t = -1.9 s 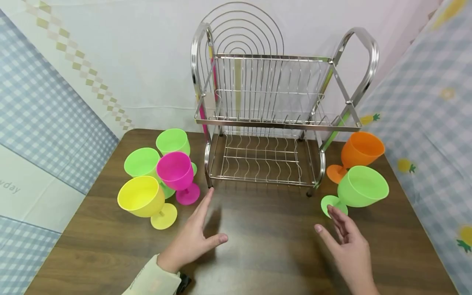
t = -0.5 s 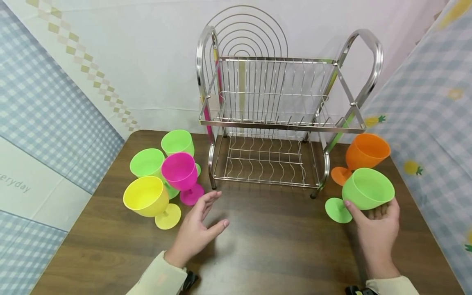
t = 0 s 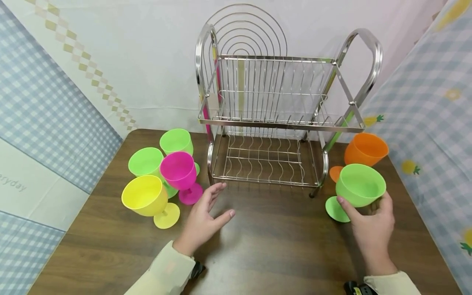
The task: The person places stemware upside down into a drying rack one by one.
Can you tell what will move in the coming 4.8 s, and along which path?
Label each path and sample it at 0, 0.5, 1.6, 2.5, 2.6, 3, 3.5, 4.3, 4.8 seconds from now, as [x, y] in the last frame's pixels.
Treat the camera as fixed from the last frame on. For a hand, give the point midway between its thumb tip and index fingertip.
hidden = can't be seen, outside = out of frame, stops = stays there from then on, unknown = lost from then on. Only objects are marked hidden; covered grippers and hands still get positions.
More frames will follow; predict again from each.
green plastic goblet: [357, 190] [320, 177] [275, 179] [284, 174] [284, 174] [286, 176] [312, 178] [402, 144] hidden
left hand: [231, 197] [236, 191] [267, 179] [264, 176] [264, 176] [262, 176] [234, 160] [214, 155] [214, 155]
right hand: [356, 189] [324, 180] [278, 180] [293, 170] [292, 170] [293, 171] [318, 175] [396, 145] unknown

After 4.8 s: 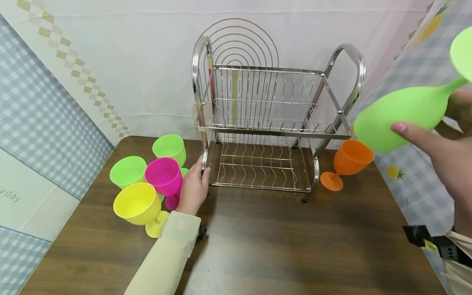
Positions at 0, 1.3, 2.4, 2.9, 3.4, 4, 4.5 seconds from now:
left hand: [209, 161] [211, 163] [211, 165] [210, 165] [211, 165] [212, 167] [213, 170]

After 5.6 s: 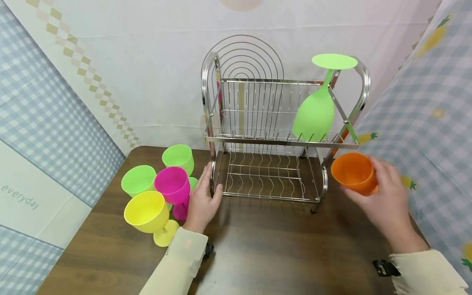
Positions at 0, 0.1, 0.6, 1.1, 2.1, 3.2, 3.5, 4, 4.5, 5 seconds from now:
orange plastic goblet: [357, 176] [350, 179] [309, 189] [293, 197] [281, 186] [314, 189] [353, 191] [336, 161] [316, 127] [293, 88]
left hand: [218, 174] [220, 174] [250, 187] [276, 199] [261, 190] [258, 185] [229, 174] [215, 175] stops
right hand: [355, 173] [346, 174] [304, 189] [279, 197] [306, 184] [320, 184] [359, 187] unknown

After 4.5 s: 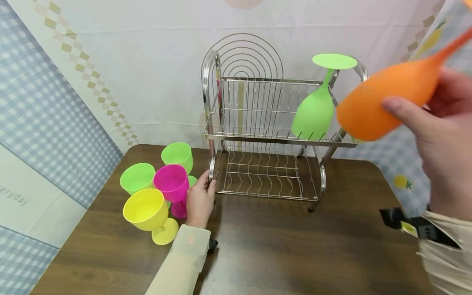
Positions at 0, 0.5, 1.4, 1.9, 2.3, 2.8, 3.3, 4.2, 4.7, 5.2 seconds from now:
orange plastic goblet: [319, 129] [296, 87] [278, 106] [281, 106] [282, 107] [287, 108] stops
magenta plastic goblet: [174, 188] [174, 188] [174, 188] [174, 188] [174, 188] [174, 188] [174, 188] [184, 191] [227, 207] [258, 209]
left hand: [216, 174] [216, 177] [217, 179] [216, 178] [216, 179] [205, 194] [187, 206] [181, 182] [222, 194] [248, 201]

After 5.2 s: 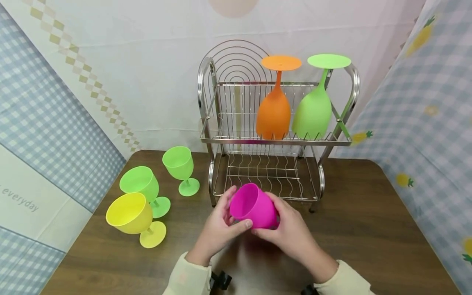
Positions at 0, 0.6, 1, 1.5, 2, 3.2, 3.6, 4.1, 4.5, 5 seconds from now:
magenta plastic goblet: [255, 209] [273, 221] [268, 203] [275, 203] [283, 201] [257, 101] [239, 97] [233, 105] [234, 109] [233, 109]
left hand: [246, 201] [261, 220] [253, 208] [258, 207] [251, 201] [215, 184] [215, 184] [216, 184] [215, 184] [212, 182]
right hand: [259, 212] [275, 219] [284, 211] [279, 203] [288, 204] [259, 107] [243, 98] [238, 107] [239, 112] [240, 112]

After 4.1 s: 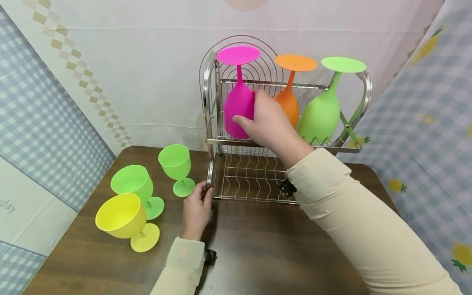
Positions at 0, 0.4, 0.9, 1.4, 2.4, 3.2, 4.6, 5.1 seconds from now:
green plastic goblet: [176, 167] [176, 167] [176, 167] [176, 167] [177, 169] [207, 190] [283, 200] [286, 189]
left hand: [214, 186] [214, 186] [211, 183] [187, 182] [175, 162] [195, 191] [219, 181] [212, 178]
right hand: [245, 106] [245, 111] [246, 111] [257, 108] [285, 191] [261, 219] [288, 197] [291, 184]

